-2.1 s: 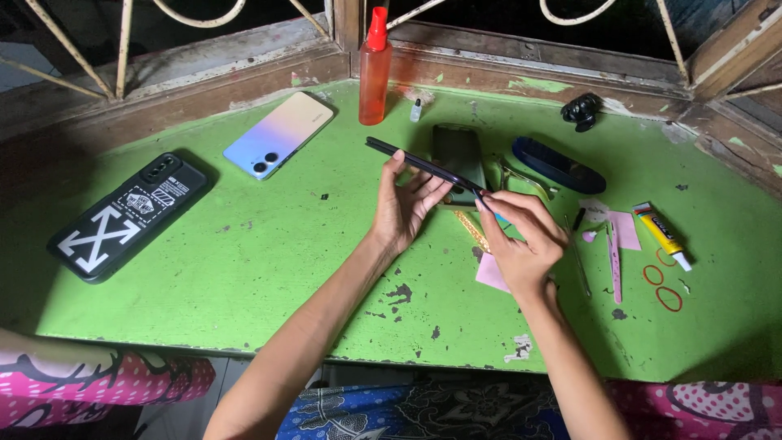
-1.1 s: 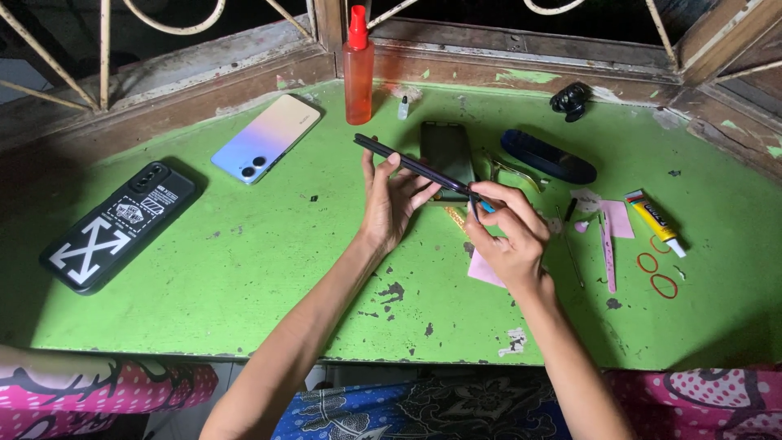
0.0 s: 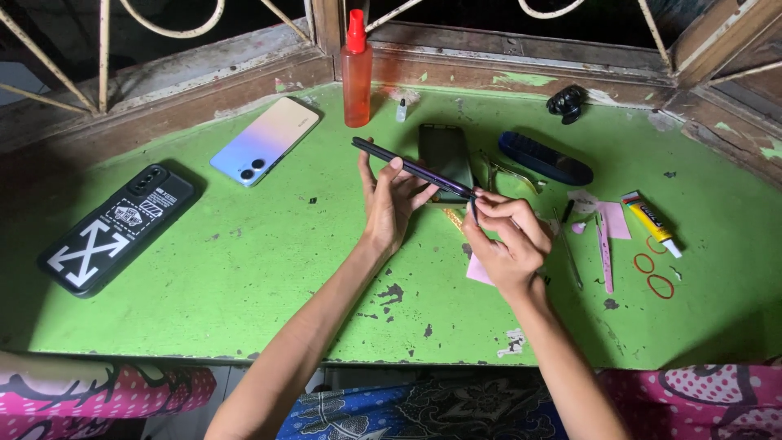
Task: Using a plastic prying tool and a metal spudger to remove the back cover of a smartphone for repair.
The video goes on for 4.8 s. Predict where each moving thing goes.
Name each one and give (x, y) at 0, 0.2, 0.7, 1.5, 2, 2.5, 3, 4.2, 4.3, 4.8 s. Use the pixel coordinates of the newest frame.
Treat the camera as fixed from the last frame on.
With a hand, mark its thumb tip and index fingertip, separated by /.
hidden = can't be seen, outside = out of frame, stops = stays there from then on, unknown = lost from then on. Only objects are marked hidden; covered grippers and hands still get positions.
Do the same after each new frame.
dark purple smartphone: (413, 169) (409, 169) (413, 168) (410, 172) (408, 171) (407, 168) (406, 166) (404, 168) (406, 171) (418, 190)
blue plastic prying pick: (474, 209) (471, 209) (475, 208) (473, 206) (469, 207) (471, 203) (468, 200) (431, 227) stops
left hand: (399, 160)/(375, 145) (396, 157)/(371, 146) (402, 160)/(369, 147) (426, 172)/(363, 150) (422, 172)/(366, 149) (422, 168)/(360, 146) (411, 163)/(360, 142) (384, 159)/(387, 142) (385, 163)/(394, 138) (386, 167)/(452, 174)
right hand: (479, 204)/(474, 218) (470, 203)/(470, 215) (476, 200)/(476, 209) (474, 195)/(468, 212) (468, 201)/(467, 209) (469, 198)/(470, 201) (466, 197)/(468, 191) (438, 221)/(442, 221) (463, 205)/(464, 210) (559, 178)/(548, 182)

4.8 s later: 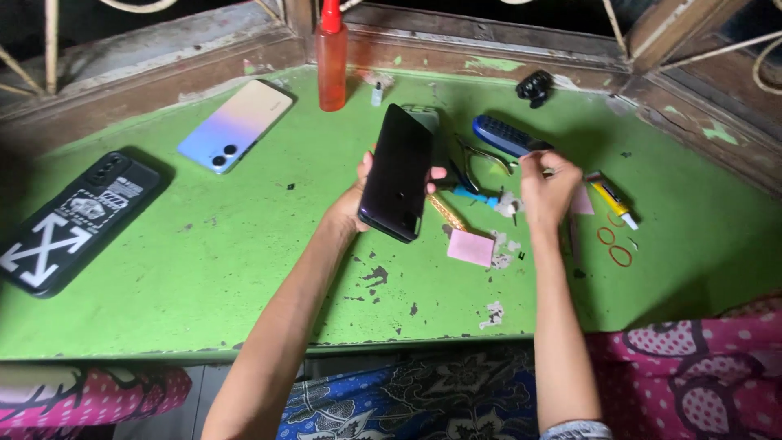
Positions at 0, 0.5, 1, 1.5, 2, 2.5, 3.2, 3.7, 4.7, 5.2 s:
dark purple smartphone: (397, 171) (381, 166) (371, 155) (385, 167) (391, 165) (392, 166) (399, 182) (399, 186) (383, 161) (392, 165)
small pink cleaning cloth: (470, 248) (470, 248) (470, 248) (480, 216) (378, 155) (415, 151) (369, 165) (409, 139) (394, 179) (366, 179)
left hand: (365, 148)/(429, 155) (350, 140)/(414, 144) (362, 129)/(425, 147) (381, 139)/(435, 161) (318, 192)/(362, 208) (356, 149)/(395, 168) (388, 158)/(412, 176) (384, 157)/(412, 174) (375, 127)/(406, 142) (386, 152)/(389, 141)
right hand: (530, 157)/(520, 161) (492, 172)/(502, 173) (497, 202)/(494, 196) (489, 230)/(484, 222) (402, 185)/(390, 183) (436, 177)/(422, 175) (388, 191)/(374, 188) (419, 163)/(404, 155) (408, 207)/(393, 197) (392, 210)/(363, 200)

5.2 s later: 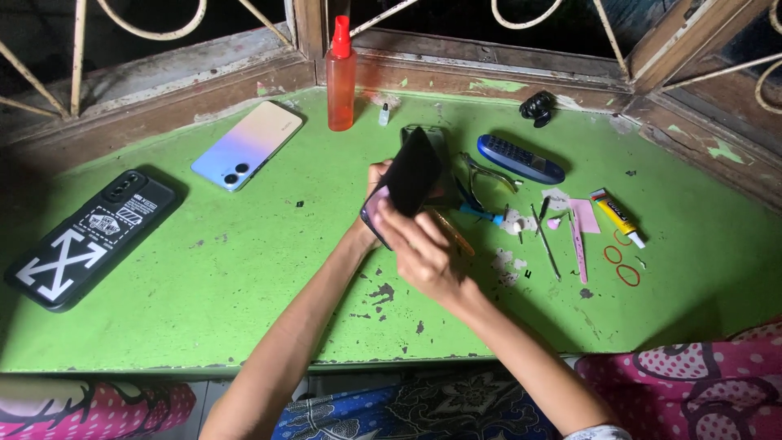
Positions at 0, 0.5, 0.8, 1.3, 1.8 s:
small pink cleaning cloth: (379, 203) (418, 194) (435, 171) (470, 188) (436, 230)
left hand: (396, 174)/(399, 163) (365, 153)/(415, 159) (387, 158)/(419, 171) (393, 164)/(440, 182) (411, 176)/(431, 161)
right hand: (402, 230)/(374, 221) (439, 207)/(420, 206) (458, 188)/(440, 182) (488, 195)/(472, 196) (393, 245)/(411, 186)

